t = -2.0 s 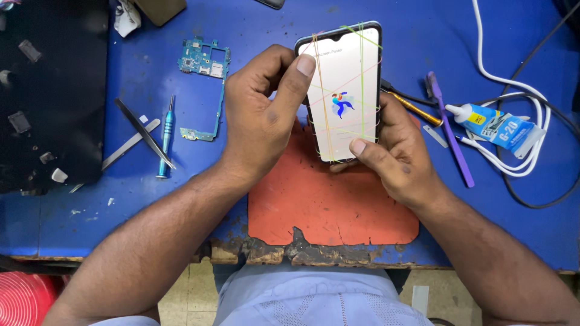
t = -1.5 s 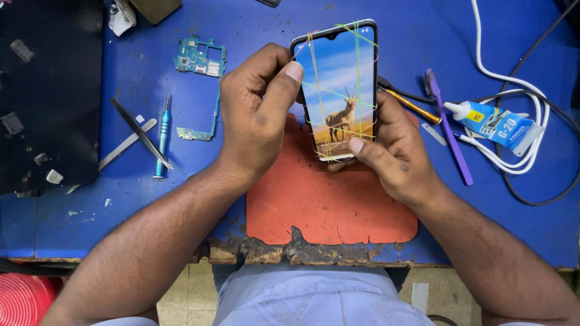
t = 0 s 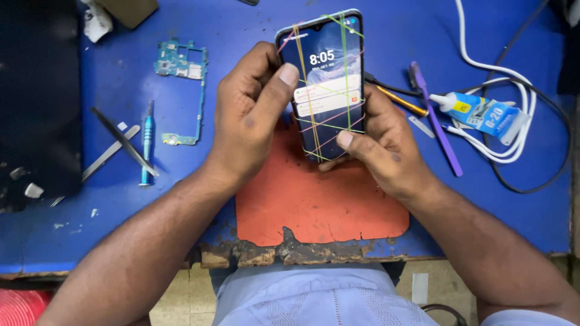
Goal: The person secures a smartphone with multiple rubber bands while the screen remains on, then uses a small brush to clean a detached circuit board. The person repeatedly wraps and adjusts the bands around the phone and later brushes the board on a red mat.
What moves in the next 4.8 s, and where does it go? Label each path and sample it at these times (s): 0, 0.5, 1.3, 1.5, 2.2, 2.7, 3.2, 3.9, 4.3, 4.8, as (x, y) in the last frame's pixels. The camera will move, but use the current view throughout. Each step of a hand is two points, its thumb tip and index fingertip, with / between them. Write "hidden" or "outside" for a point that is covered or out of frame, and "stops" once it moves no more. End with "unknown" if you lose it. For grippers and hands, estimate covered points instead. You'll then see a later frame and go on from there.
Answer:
smartphone wrapped in rubber bands: (324, 87) (277, 48) (274, 45) (276, 45) (282, 42) (279, 43) (261, 31) (341, 50) (389, 24) (398, 14)
blue-green circuit board: (181, 66) (181, 66) (181, 66) (181, 66) (181, 66) (181, 66) (181, 66) (181, 66) (194, 75) (232, 42)
purple toothbrush: (436, 120) (436, 120) (436, 120) (436, 120) (436, 120) (436, 120) (436, 120) (436, 120) (436, 120) (426, 131)
black charging cable: (394, 89) (394, 89) (365, 97) (366, 96) (368, 94) (362, 101) (363, 89) hidden hidden (459, 81)
left hand: (289, 76)/(292, 87) (285, 59)/(273, 35) (271, 49)/(259, 30) (274, 50)/(260, 29) (276, 49)/(266, 32) (284, 52)/(265, 28) (269, 45)/(253, 28) (332, 99)/(327, 51) (194, 35)/(157, 13) (245, 68)/(220, 9)
right hand: (343, 135)/(336, 88) (397, 65)/(398, 49) (350, 102)/(362, 90) (352, 101)/(364, 89) (354, 99)/(377, 97) (350, 106)/(365, 96) (361, 103)/(382, 64) (352, 116)/(411, 13) (385, 74)/outside (448, 34)/(455, 16)

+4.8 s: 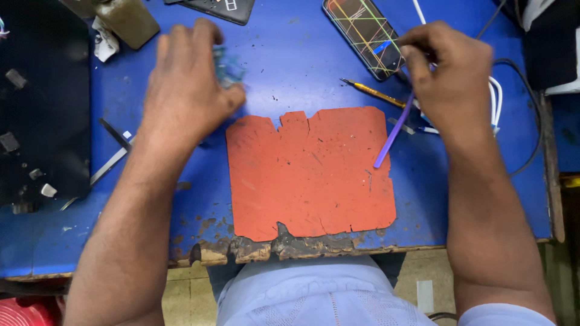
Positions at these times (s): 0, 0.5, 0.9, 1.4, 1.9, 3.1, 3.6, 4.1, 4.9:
blue-green circuit board: (227, 68) (338, 167) (334, 157) (330, 161) (331, 163) stops
purple toothbrush: (397, 129) (400, 125) (460, 45) (357, 144) (350, 144) (356, 144) (347, 147) (349, 143) (347, 149)
left hand: (238, 88)/(215, 41) (334, 188)/(347, 151) (319, 192)/(328, 131) (319, 195)/(322, 139) (316, 195)/(322, 139) (308, 194)/(321, 142) stops
right hand: (410, 48)/(411, 34) (394, 119)/(402, 103) (448, 64)/(454, 42) (376, 144)/(371, 132) (368, 147)/(362, 145) (368, 154)/(362, 142) (365, 158)/(361, 150) (364, 155)/(358, 148) (367, 160)/(360, 152)

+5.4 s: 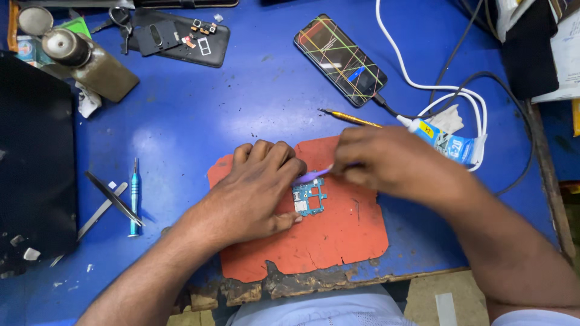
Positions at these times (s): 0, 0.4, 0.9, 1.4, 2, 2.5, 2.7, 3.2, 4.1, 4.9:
purple toothbrush: (328, 170) (318, 177) (336, 167) (321, 181) (321, 180) (343, 171) (322, 181) (335, 169) (339, 173) (322, 178)

